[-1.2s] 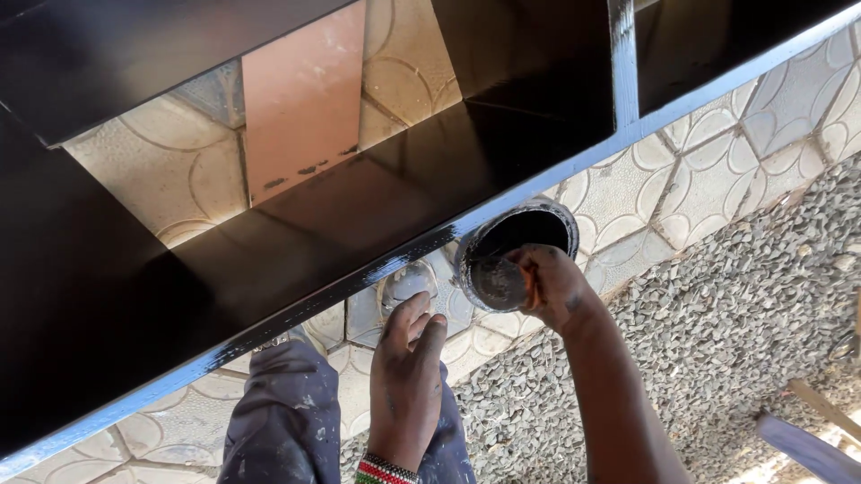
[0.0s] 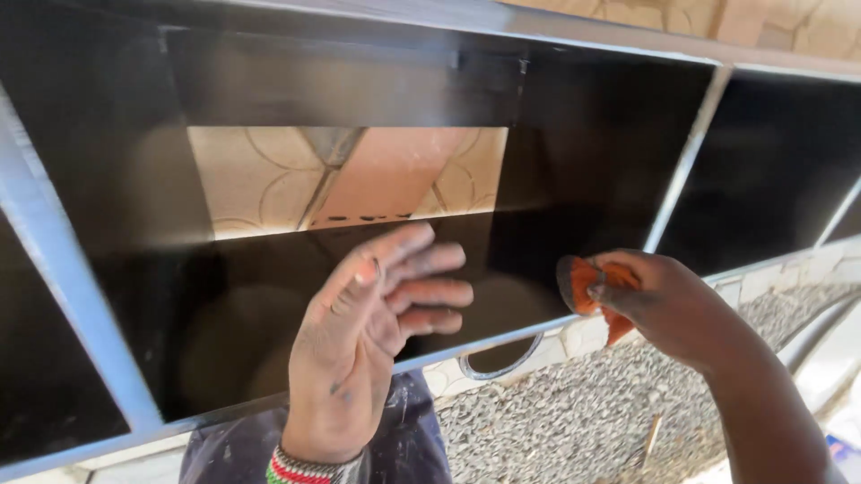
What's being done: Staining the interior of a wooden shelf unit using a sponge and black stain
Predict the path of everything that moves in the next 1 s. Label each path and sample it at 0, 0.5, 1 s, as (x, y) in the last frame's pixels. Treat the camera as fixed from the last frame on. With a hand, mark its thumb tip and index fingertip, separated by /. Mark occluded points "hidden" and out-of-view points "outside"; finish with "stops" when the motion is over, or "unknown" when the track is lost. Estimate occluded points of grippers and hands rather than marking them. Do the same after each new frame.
orange sponge with black stain: (587, 289) (504, 223) (611, 288)
left hand: (377, 281)/(435, 247) (301, 228)/(358, 187) (306, 209)/(355, 170)
right hand: (593, 293)/(585, 281) (505, 227)/(511, 237) (600, 282)/(611, 306)

